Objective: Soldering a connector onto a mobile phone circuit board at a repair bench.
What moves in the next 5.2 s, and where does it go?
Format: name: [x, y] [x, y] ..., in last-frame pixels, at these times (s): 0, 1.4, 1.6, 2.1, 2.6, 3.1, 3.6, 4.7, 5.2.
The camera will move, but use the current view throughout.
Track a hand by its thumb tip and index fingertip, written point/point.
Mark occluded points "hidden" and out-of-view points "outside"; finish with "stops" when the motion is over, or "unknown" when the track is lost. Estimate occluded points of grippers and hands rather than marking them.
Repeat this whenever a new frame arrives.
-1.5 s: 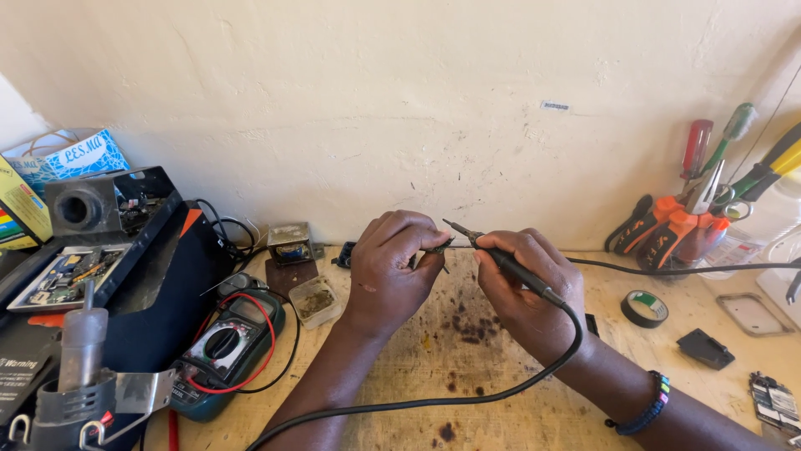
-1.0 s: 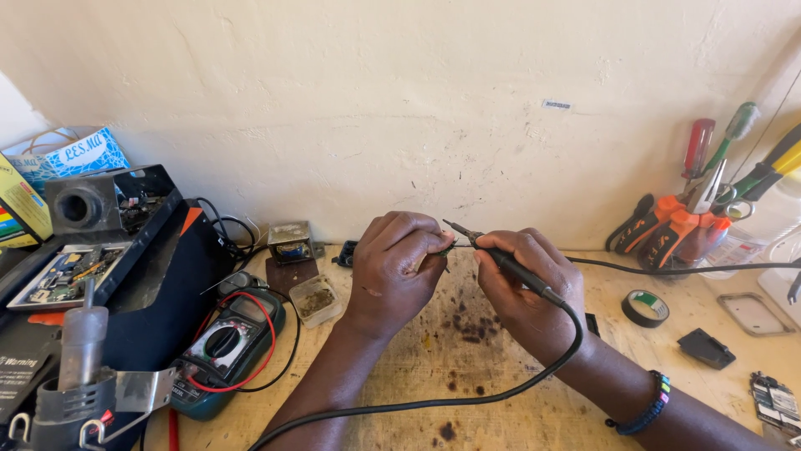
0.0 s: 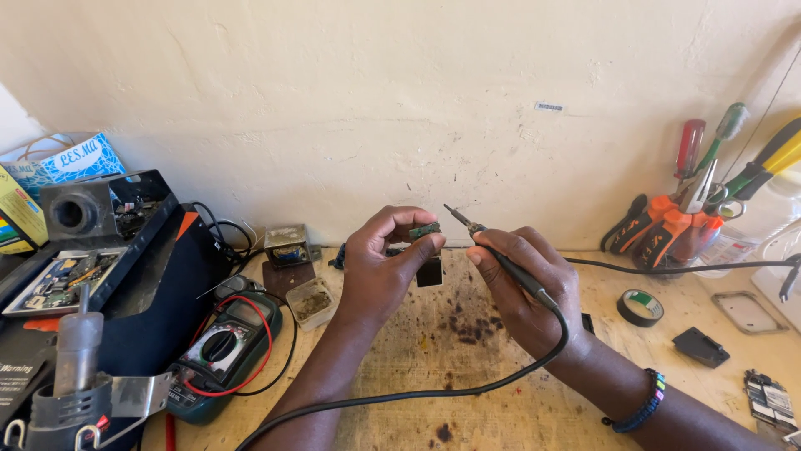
black soldering iron: [499, 256] [635, 177] [668, 154] [542, 224] [543, 232] [523, 232] [513, 233] [495, 251] [494, 243]
green phone circuit board: [425, 247] [446, 309] [446, 309] [446, 309] [454, 293] [444, 309] [444, 309] [450, 303] [457, 280]
left hand: [446, 238]/[434, 217] [430, 281]/[429, 286] [424, 276]/[424, 282] [452, 295]/[426, 311] [467, 331]/[431, 303] [397, 297]/[413, 278] [394, 302]/[407, 291] [431, 288]/[435, 265] [455, 250]/[447, 235]
right hand: [475, 246]/[473, 236] [654, 145]/[625, 171] [703, 128]/[670, 143] [505, 210]/[518, 214] [513, 215]/[524, 217] [487, 227]/[499, 221] [493, 224]/[498, 225] [469, 257]/[463, 240] [459, 267]/[475, 228]

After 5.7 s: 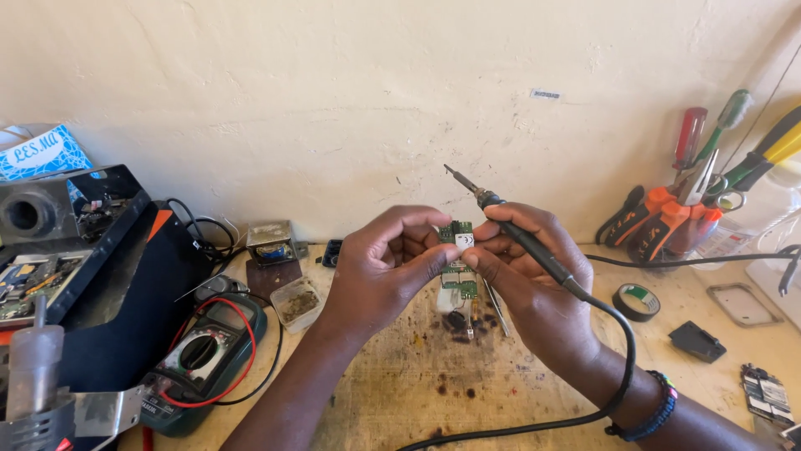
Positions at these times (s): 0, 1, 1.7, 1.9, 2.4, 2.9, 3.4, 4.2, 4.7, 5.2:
right hand: [472, 254]/[495, 210] [471, 255]/[497, 207] [470, 257]/[495, 208] [471, 256]/[494, 210] [471, 263]/[492, 215] [471, 265]/[491, 215] [471, 263]/[490, 215] [469, 263]/[487, 217] [469, 264]/[485, 217] [467, 264]/[481, 222]

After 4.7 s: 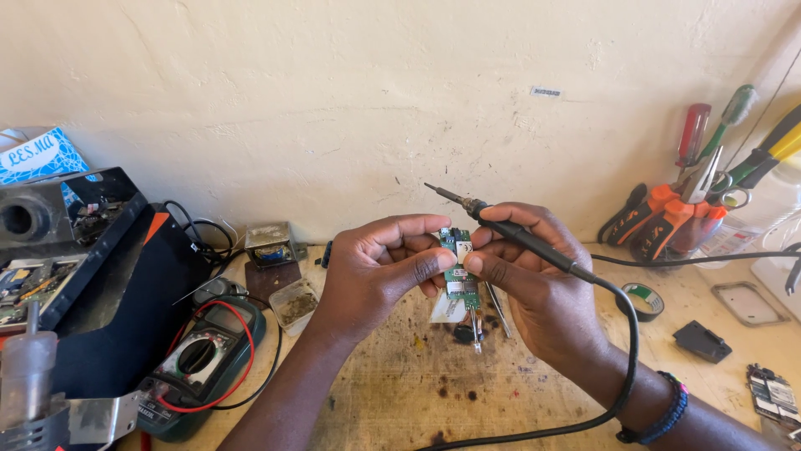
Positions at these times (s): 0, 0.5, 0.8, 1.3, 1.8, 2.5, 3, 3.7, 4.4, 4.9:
black soldering iron: [506, 227] [503, 232] [500, 232] [554, 218] [554, 219] [562, 214] [536, 180] [500, 242] stops
green phone circuit board: [459, 271] [456, 272] [446, 278] [440, 278] [441, 292] [423, 242] [397, 223] stops
left hand: [449, 258]/[450, 224] [448, 260]/[449, 232] [439, 254]/[439, 225] [434, 276]/[433, 261] [426, 296]/[426, 292] [424, 261]/[420, 258] [401, 232]/[388, 243] [398, 238]/[391, 237] stops
right hand: [469, 264]/[486, 216] [467, 264]/[481, 221] [475, 241]/[473, 221] [553, 191]/[526, 213] [541, 190]/[523, 205] [536, 200]/[541, 198] [515, 173]/[511, 179] [477, 236]/[485, 232] [473, 235]/[478, 231] [472, 238]/[478, 234]

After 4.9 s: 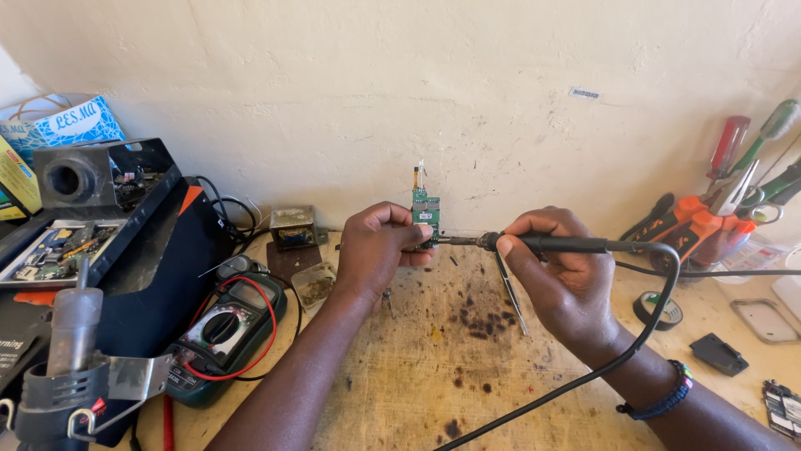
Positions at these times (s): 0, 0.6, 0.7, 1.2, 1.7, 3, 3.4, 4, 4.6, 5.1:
right hand: [503, 233]/[508, 230] [502, 232]/[508, 229] [502, 234]/[508, 229] [501, 236]/[507, 233] [496, 239]/[504, 234] [493, 241]/[501, 239] [489, 245]/[497, 243] [497, 242]/[506, 241] stops

